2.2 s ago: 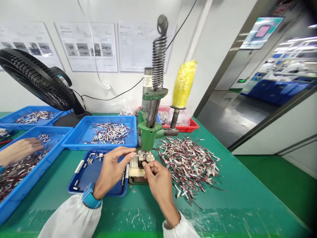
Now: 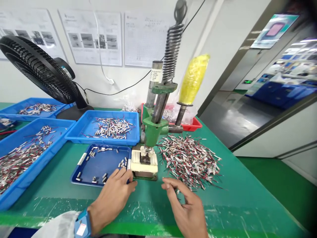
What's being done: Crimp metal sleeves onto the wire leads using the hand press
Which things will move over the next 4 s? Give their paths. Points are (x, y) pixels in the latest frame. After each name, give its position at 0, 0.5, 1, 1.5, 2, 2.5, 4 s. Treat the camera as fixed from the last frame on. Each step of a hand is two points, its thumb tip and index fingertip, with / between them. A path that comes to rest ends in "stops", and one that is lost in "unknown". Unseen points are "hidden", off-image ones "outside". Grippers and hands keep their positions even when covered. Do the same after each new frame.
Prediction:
white-tipped wire lead: (164, 185) (162, 190) (153, 189) (145, 190) (147, 182) (144, 182) (139, 181)
left hand: (133, 188)/(137, 189) (137, 219)/(136, 210) (131, 207)/(133, 206) (144, 187)/(146, 192) (142, 179)/(144, 181) (140, 180)/(143, 181) (134, 177)/(137, 184)
right hand: (167, 186)/(163, 181) (162, 192)/(159, 193) (154, 189)/(147, 184) (152, 193)/(145, 186) (153, 181)/(150, 188) (147, 179)/(144, 188) (141, 185)/(138, 176)

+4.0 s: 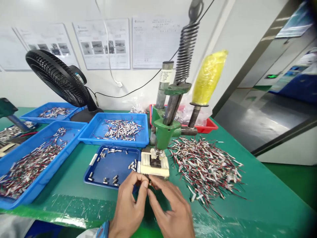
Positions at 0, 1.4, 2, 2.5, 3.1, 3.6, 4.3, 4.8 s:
press lever with yellow handle: (209, 78) (209, 78) (209, 78) (209, 78) (209, 78) (209, 78) (265, 89) (207, 79)
white-tipped wire lead: (149, 184) (177, 184) (159, 156) (157, 159) (157, 157) (159, 157) (157, 153) (154, 153)
small metal sleeve: hidden hidden hidden (149, 153) (156, 152) (157, 153) (155, 151) (153, 151)
left hand: (145, 180)/(148, 187) (123, 156)/(128, 155) (126, 153)/(129, 154) (148, 153)/(148, 151) (156, 150)/(152, 140) (155, 153)/(158, 146) (153, 154)/(155, 149) (147, 147)/(148, 145)
right hand: (152, 189)/(148, 179) (177, 186)/(175, 179) (161, 156)/(170, 146) (157, 159)/(158, 153) (157, 156)/(159, 151) (164, 160)/(167, 153) (268, 83)/(285, 63) (169, 153)/(169, 154)

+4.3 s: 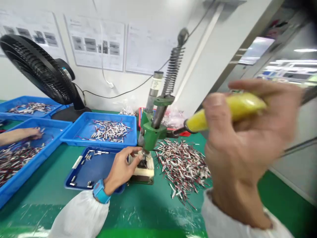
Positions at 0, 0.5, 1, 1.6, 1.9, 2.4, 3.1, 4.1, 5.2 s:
press lever with yellow handle: (225, 112) (189, 97) (189, 97) (189, 97) (189, 97) (189, 97) (226, 137) (189, 96) (189, 96)
white-tipped wire lead: hidden hidden (162, 158) (145, 162) (144, 162) (144, 163) (142, 164) hidden hidden
small metal sleeve: hidden hidden hidden (132, 158) (140, 156) (144, 159) (141, 162) hidden hidden
white-tipped wire lead: hidden hidden hidden hidden hidden hidden hidden (143, 181) (144, 163)
left hand: (141, 159)/(142, 154) (135, 152)/(136, 151) (106, 159)/(108, 158) (132, 158)/(130, 157) (141, 157)/(140, 154) (143, 157)/(146, 154) (140, 160)/(141, 152) (104, 151)/(105, 151) (135, 156)/(135, 154)
right hand: (226, 109)/(236, 97) (154, 158)/(154, 159) (162, 158)/(162, 156) (145, 161)/(144, 168) (144, 162)/(143, 172) (143, 165)/(145, 175) (233, 75)/(213, 77) (148, 185)/(147, 179) (144, 163)/(144, 174)

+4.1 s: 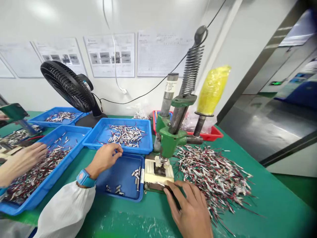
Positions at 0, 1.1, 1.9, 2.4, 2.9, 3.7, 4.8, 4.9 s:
press lever with yellow handle: (212, 91) (212, 91) (212, 91) (212, 91) (272, 104) (213, 91) stops
white-tipped wire lead: (163, 186) (163, 167) (163, 165) (162, 164) (162, 161) (121, 156) hidden hidden
small metal sleeve: hidden (155, 160) (163, 161) (161, 161) (161, 158) (122, 158) hidden hidden
white-tipped wire lead: hidden hidden hidden hidden hidden (191, 157) (163, 166) (162, 166)
left hand: (121, 152)/(123, 152) (153, 158)/(153, 156) (162, 159)/(163, 162) (160, 162)/(162, 152) (160, 163)/(159, 156) (120, 153)/(125, 154) (158, 157)/(157, 152) (161, 158)/(159, 149)
right hand: (169, 191)/(168, 183) (163, 166)/(163, 179) (163, 167)/(164, 180) (204, 141)/(204, 139) (299, 102)/(295, 79) (189, 157)/(190, 157) (162, 165)/(165, 159) (161, 165)/(163, 159)

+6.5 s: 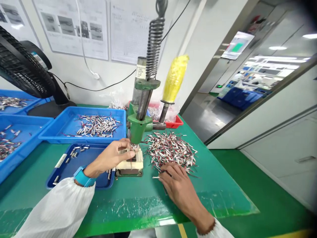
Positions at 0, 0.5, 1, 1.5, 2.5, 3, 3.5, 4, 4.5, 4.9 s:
press lever with yellow handle: (175, 79) (175, 79) (175, 79) (175, 79) (175, 79) (175, 79) (212, 121) (176, 80) stops
white-tipped wire lead: hidden (150, 156) (132, 153) (132, 153) (133, 152) (134, 150) (132, 155) (133, 151) hidden hidden
white-tipped wire lead: hidden (150, 179) (150, 179) (150, 179) (150, 179) (150, 179) (150, 179) (153, 174) (154, 164) (138, 151)
left hand: (138, 152)/(139, 154) (87, 147)/(91, 147) (89, 151)/(94, 148) (93, 150)/(93, 148) (131, 146)/(131, 144) (131, 148)/(132, 144) (130, 150)/(130, 145) (135, 151)/(135, 154) (82, 151)/(88, 148) (83, 151)/(91, 147)
right hand: (162, 176)/(159, 179) (152, 162)/(151, 159) (131, 151)/(130, 161) (130, 152)/(131, 165) (132, 152)/(132, 164) (146, 150)/(145, 156) (208, 57)/(189, 55) (157, 174)/(156, 178) (155, 165)/(156, 166) (140, 156)/(139, 156)

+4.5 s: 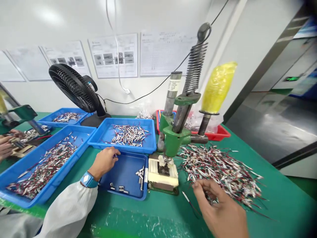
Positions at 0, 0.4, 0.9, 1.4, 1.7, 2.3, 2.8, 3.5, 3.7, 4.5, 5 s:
press lever with yellow handle: (217, 88) (217, 88) (217, 88) (217, 88) (217, 88) (217, 88) (242, 95) (218, 88) stops
white-tipped wire lead: (193, 184) (173, 165) (165, 163) (167, 165) (166, 164) (166, 164) (165, 164) hidden hidden hidden hidden
small metal sleeve: hidden hidden hidden (158, 157) (165, 159) (165, 162) (164, 162) hidden hidden hidden hidden
white-tipped wire lead: (186, 196) (186, 196) (186, 196) (186, 196) (186, 196) (186, 196) (186, 196) (193, 192) (176, 167) (166, 167) (168, 168)
small metal sleeve: hidden hidden hidden hidden hidden hidden hidden hidden hidden (137, 155) (166, 162)
left hand: (117, 158)/(121, 155) (118, 158)/(124, 155) (124, 157)/(126, 159) (157, 157)/(157, 154) (165, 159)/(167, 158) (162, 162)/(163, 154) (166, 164)/(165, 157) (122, 147)/(125, 147) (119, 154)/(121, 155) (138, 157)/(136, 155) (166, 160)/(166, 162)
right hand: (196, 185)/(195, 187) (175, 171)/(174, 171) (167, 167)/(165, 168) (166, 167)/(165, 176) (167, 167)/(166, 177) (217, 106)/(232, 95) (237, 156)/(274, 129) (193, 190)/(192, 189) (177, 171)/(176, 168) (163, 167)/(166, 177) (165, 167)/(166, 177)

